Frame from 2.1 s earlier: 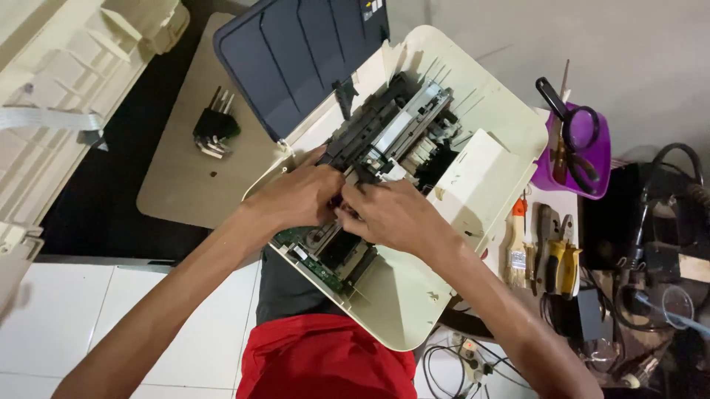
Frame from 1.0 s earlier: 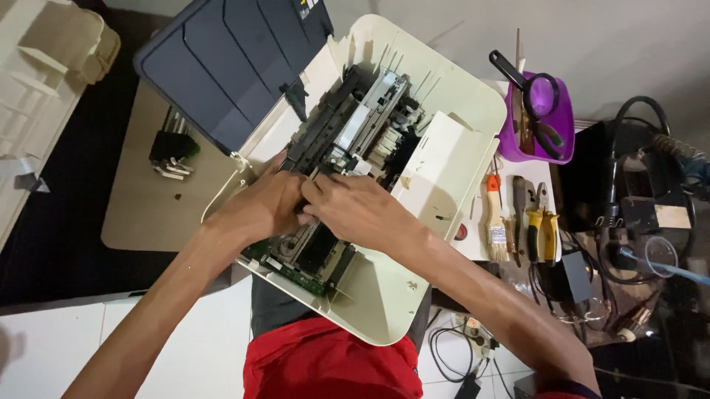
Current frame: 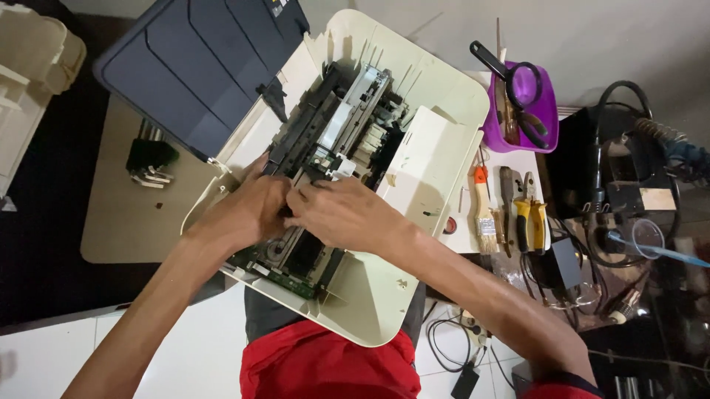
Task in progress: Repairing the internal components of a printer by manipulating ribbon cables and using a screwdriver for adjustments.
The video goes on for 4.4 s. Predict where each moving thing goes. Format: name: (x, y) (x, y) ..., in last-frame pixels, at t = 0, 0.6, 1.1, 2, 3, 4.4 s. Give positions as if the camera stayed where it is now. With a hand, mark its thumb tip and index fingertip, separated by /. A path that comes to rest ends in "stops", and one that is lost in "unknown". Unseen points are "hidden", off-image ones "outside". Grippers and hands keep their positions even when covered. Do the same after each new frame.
small red-handled screwdriver: hidden (297, 211) (299, 214) (270, 228) (267, 236) (390, 148)
left hand: (298, 231)/(296, 218) (298, 222)/(289, 218) (277, 207)/(290, 212) (200, 192)/(234, 177) (207, 192)/(236, 181) (207, 204)/(241, 189)
right hand: (296, 215)/(310, 212) (294, 214)/(303, 208) (295, 228)/(295, 215) (268, 239)/(264, 221) (263, 245)/(273, 227) (390, 142)/(386, 134)

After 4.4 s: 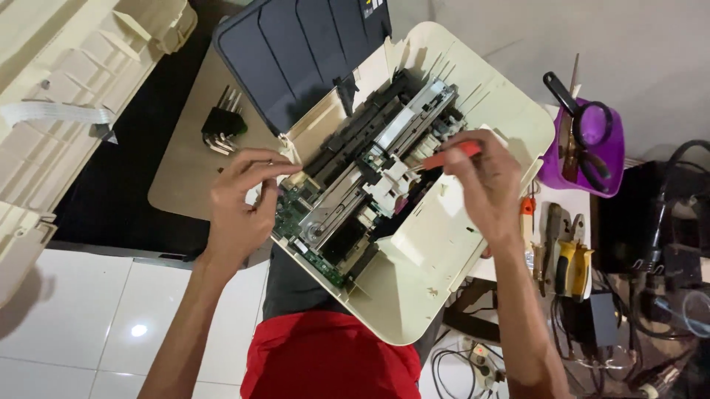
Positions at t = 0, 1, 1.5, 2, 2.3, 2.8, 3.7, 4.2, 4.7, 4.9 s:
small red-handled screwdriver: (446, 157) (453, 88) (450, 88) (445, 91) stops
left hand: (268, 175)/(302, 167) (403, 120)/(394, 122) (390, 123)/(387, 125) (398, 116)/(392, 121) (412, 113)/(400, 117) (414, 114)/(411, 115) (414, 117)/(412, 117) (414, 116)/(412, 117) (417, 115)/(418, 117) (405, 115)/(407, 116)
right hand: (448, 152)/(444, 144) (436, 87)/(445, 90) (438, 88)/(444, 88) (436, 93)/(441, 89) (438, 97)/(440, 87) (436, 100)/(451, 98) (438, 96)/(447, 94) stops

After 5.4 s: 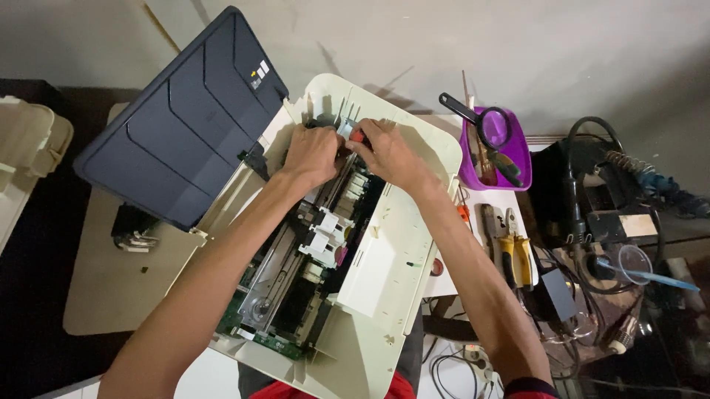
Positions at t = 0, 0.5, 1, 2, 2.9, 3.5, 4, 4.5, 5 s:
right hand: (350, 146)/(354, 136) (350, 145)/(356, 136) (350, 146)/(354, 138) (342, 135)/(341, 130) (338, 141)/(330, 128) (342, 141)/(335, 125) (346, 138)/(337, 121) stops

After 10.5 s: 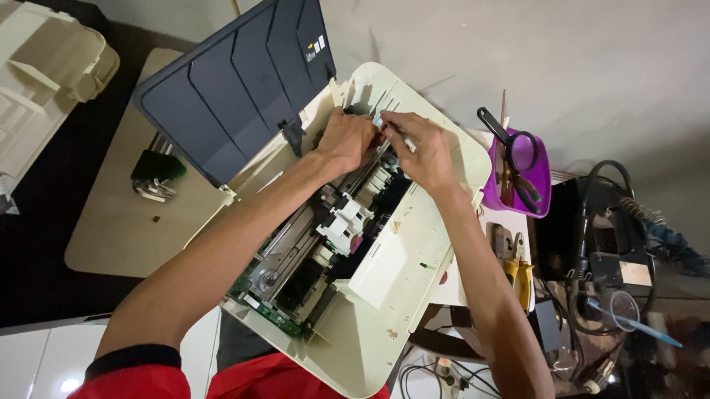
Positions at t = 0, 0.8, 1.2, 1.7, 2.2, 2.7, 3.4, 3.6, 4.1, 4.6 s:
right hand: (384, 131)/(378, 119) (390, 130)/(395, 116) (383, 140)/(386, 134) (380, 135)/(379, 111) (381, 137)/(386, 111) (383, 137)/(398, 110) (387, 131)/(388, 120) (387, 135)/(380, 120) (387, 139)/(382, 118) (390, 139)/(388, 123)

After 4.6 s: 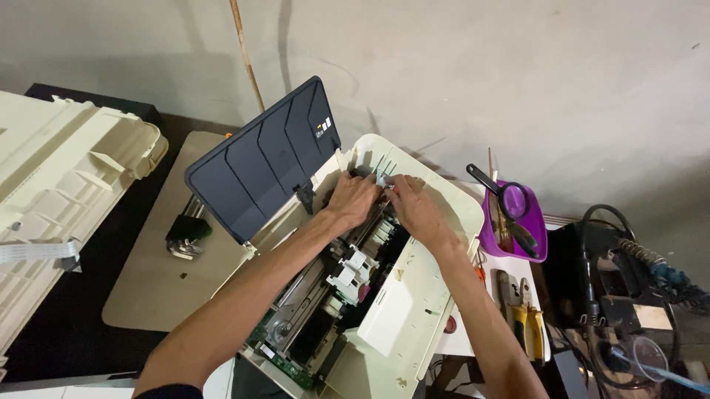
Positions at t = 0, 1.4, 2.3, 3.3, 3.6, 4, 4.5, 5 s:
small red-handled screwdriver: (389, 190) (403, 188) (437, 207) (441, 208) (441, 209) (442, 209) (336, 287) (321, 295)
left hand: (368, 198)/(368, 202) (365, 198)/(371, 198) (380, 193)/(378, 191) (431, 188)/(438, 183) (411, 156)/(411, 169) (380, 229)/(383, 230) (299, 302)/(303, 299) (285, 305)/(296, 305)
right hand: (390, 195)/(387, 183) (399, 191)/(397, 182) (431, 204)/(428, 195) (429, 206)/(431, 197) (427, 207)/(436, 191) (432, 213)/(443, 195) (333, 296)/(332, 264) (319, 303)/(314, 275)

